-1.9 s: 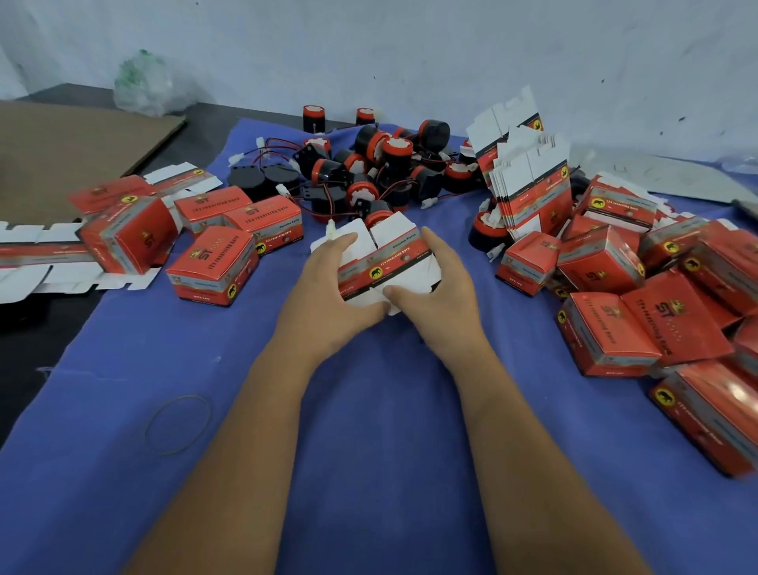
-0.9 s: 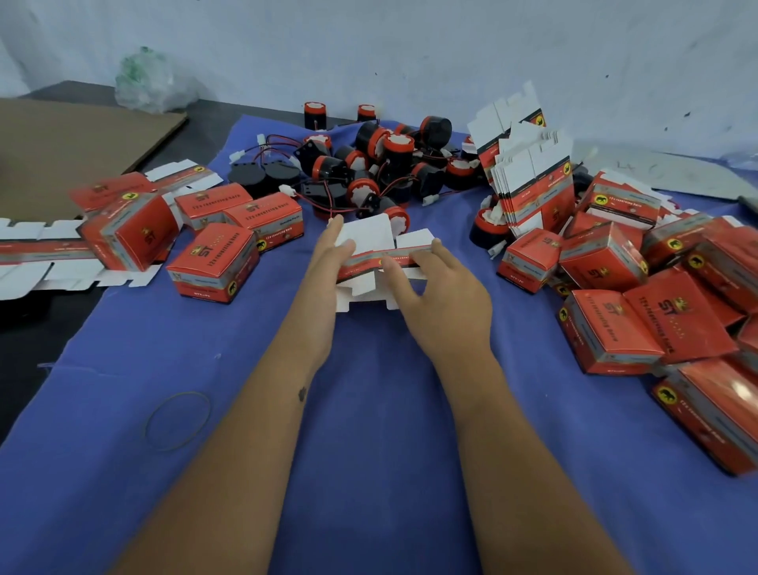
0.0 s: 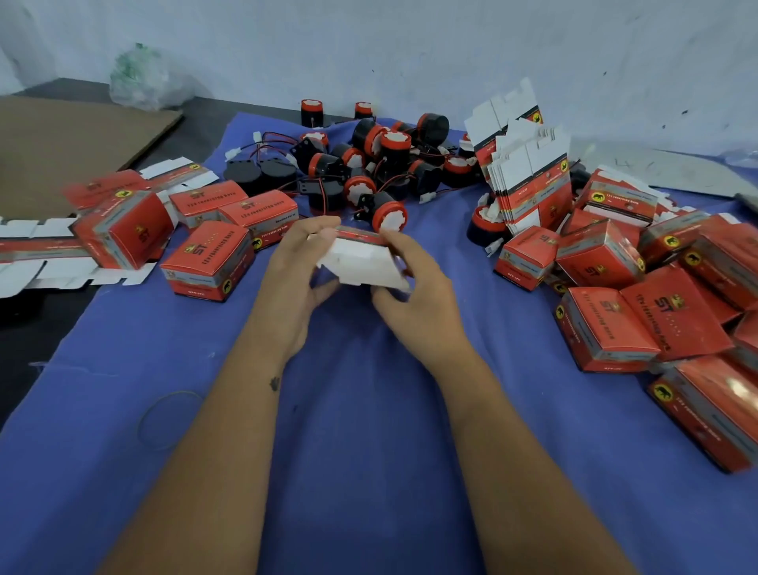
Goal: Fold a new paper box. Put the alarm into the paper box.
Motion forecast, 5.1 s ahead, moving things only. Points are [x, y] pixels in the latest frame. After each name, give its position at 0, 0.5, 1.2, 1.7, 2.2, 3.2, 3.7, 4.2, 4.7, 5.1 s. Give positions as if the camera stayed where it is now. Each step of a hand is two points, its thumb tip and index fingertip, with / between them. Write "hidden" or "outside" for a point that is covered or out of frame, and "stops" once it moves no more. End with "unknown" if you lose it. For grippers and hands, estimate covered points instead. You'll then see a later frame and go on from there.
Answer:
red paper box: [361, 257] [385, 250] [390, 258] [385, 259] [373, 262] [392, 261] [387, 259] [343, 226] [300, 214] [296, 212]
black and red alarm: [386, 215] [386, 215] [386, 215] [386, 215] [386, 215] [386, 215] [386, 215] [386, 215] [375, 202] [427, 220]
left hand: [337, 233]/[343, 222] [367, 238]/[358, 202] [358, 228]/[377, 211] [359, 236]/[367, 216] [348, 239]/[355, 225] [375, 251]/[369, 215] [368, 252]/[365, 220] [338, 225]/[331, 218] [297, 217]/[291, 214] [293, 214]/[285, 214]
right hand: [378, 290]/[383, 232] [378, 249]/[387, 219] [394, 255]/[398, 230] [406, 241]/[387, 229] [390, 260]/[386, 228] [399, 266]/[394, 232] [393, 253]/[401, 226] [425, 217]/[435, 189] [366, 208]/[389, 209] [426, 217]/[448, 208]

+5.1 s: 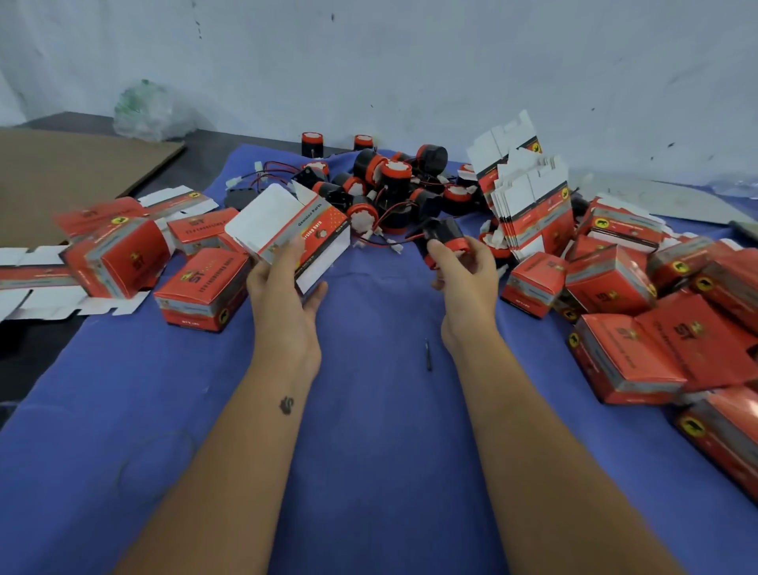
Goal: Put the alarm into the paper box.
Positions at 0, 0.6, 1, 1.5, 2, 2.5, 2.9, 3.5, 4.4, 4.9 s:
red paper box: [298, 237] [362, 260] [350, 262] [361, 264] [364, 287] [377, 296] [383, 255] [368, 273] [373, 278] [371, 284]
black and red alarm: [444, 242] [523, 230] [366, 271] [358, 284] [347, 286] [359, 295] [356, 293] stops
left hand: [296, 239]/[287, 240] [378, 292]/[335, 247] [363, 303]/[341, 259] [366, 309]/[349, 262] [363, 284]/[347, 249] [370, 292]/[371, 252] [363, 302]/[362, 284] [363, 284]/[356, 251] [375, 286]/[366, 259] [376, 273]/[365, 258]
right hand: [431, 243]/[453, 233] [493, 238]/[528, 206] [369, 290]/[363, 250] [367, 290]/[363, 283] [428, 263]/[441, 256] [416, 240]/[419, 230] [340, 282]/[331, 278] [373, 283]/[368, 283] [398, 287]/[386, 269] [404, 277]/[391, 238]

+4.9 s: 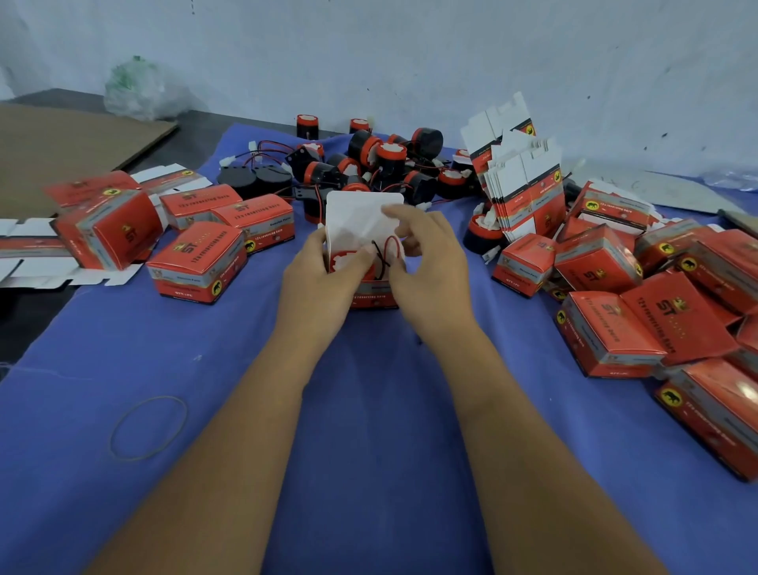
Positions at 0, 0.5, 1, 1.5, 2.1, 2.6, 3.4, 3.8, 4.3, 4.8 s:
red paper box: [364, 258] [362, 261] [360, 278] [362, 271] [364, 271] [382, 264] [373, 265] [372, 271] [370, 270] [362, 245]
left hand: [369, 247]/[358, 232] [337, 249]/[342, 226] [307, 253]/[328, 239] [355, 278]/[350, 234] [349, 261]/[363, 237] [362, 284]/[383, 257] [359, 288]/[388, 257] [353, 268]/[357, 219] [367, 280]/[376, 247] [307, 243]/[322, 224]
right hand: [397, 253]/[384, 214] [377, 260]/[401, 220] [396, 262]/[387, 267] [378, 274]/[372, 243] [381, 260]/[379, 245] [390, 259]/[382, 260] [403, 271]/[387, 263] [427, 273]/[406, 242] [412, 280]/[394, 251] [390, 254]/[418, 196]

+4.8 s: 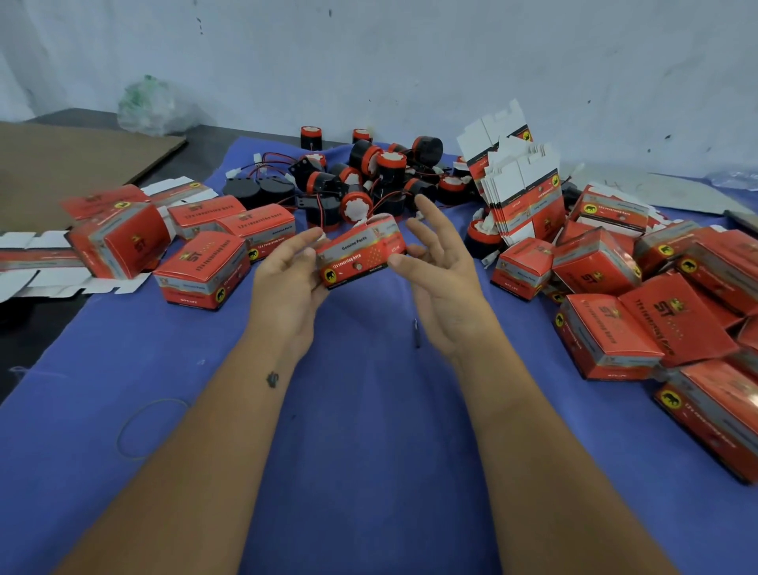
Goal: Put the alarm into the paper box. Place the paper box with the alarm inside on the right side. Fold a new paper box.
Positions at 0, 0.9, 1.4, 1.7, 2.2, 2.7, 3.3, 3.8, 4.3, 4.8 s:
red paper box: [360, 251] [365, 271] [373, 267] [548, 192] [603, 224] [653, 253] stops
red paper box: hidden hidden hidden hidden hidden hidden [416, 188] [326, 237] [368, 235] [404, 276]
left hand: [307, 250]/[322, 231] [356, 290]/[357, 244] [365, 285]/[370, 228] [389, 307]/[374, 229] [384, 291]/[383, 282] [379, 265]/[370, 275] [328, 220]/[362, 223] [310, 249]/[292, 198] [330, 238]/[333, 199] [378, 299]/[405, 209]
right hand: [387, 260]/[413, 202] [373, 294]/[371, 256] [378, 292]/[378, 246] [532, 202]/[575, 145] [573, 222]/[591, 200] [482, 203]/[493, 171] [401, 219]/[385, 201] [354, 285]/[345, 258] [414, 239]/[403, 222] [428, 242]/[412, 247]

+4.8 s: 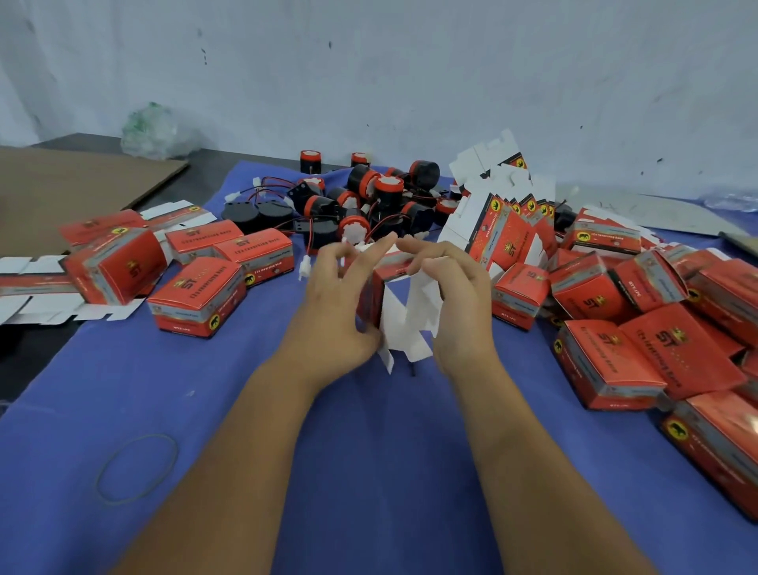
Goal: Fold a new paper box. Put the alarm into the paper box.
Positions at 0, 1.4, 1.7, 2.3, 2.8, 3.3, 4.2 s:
red paper box: [400, 302] [356, 255] [380, 278] [386, 285] [378, 286] [382, 298] [343, 252]
left hand: [374, 324]/[401, 236] [379, 288]/[356, 231] [344, 246]/[356, 225] [362, 258]/[380, 228] [351, 269]/[364, 239] [361, 288]/[378, 249] [342, 255]/[326, 245]
right hand: [423, 269]/[408, 274] [382, 283]/[424, 213] [397, 269]/[388, 258] [398, 283]/[395, 254] [391, 288]/[381, 253] [392, 294]/[393, 258] [397, 273]/[398, 235]

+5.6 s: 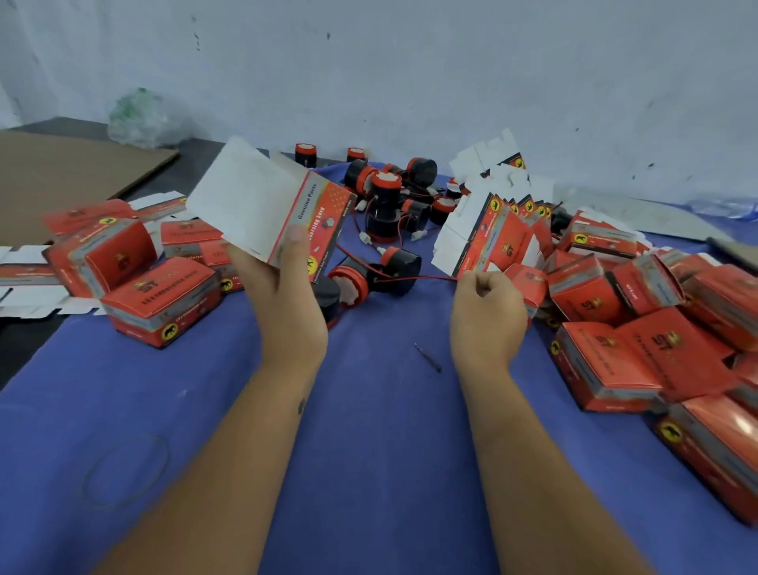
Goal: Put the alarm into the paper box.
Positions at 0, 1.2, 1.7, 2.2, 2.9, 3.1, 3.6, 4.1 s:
red paper box: [290, 216] [339, 243] [327, 220] [363, 254] [367, 265] [367, 264] [368, 271] [363, 277]
black and red alarm: [396, 270] [389, 296] [455, 259] [392, 260] [357, 279] [357, 270] [355, 282] [348, 287]
black and red alarm: [324, 300] [282, 297] stops
left hand: [295, 221]/[263, 201] [323, 241]/[324, 240] [338, 236]/[309, 221] [390, 298]/[358, 257] [362, 292]/[364, 248] [361, 276]/[362, 240] [347, 274]/[353, 237] [335, 280]/[342, 243]
right hand: [477, 278]/[467, 300] [372, 316]/[398, 242] [457, 248]/[497, 229] [372, 269]/[406, 224] [383, 265]/[363, 256] [378, 270]/[358, 254] [374, 259]/[370, 241] [395, 274]/[398, 262]

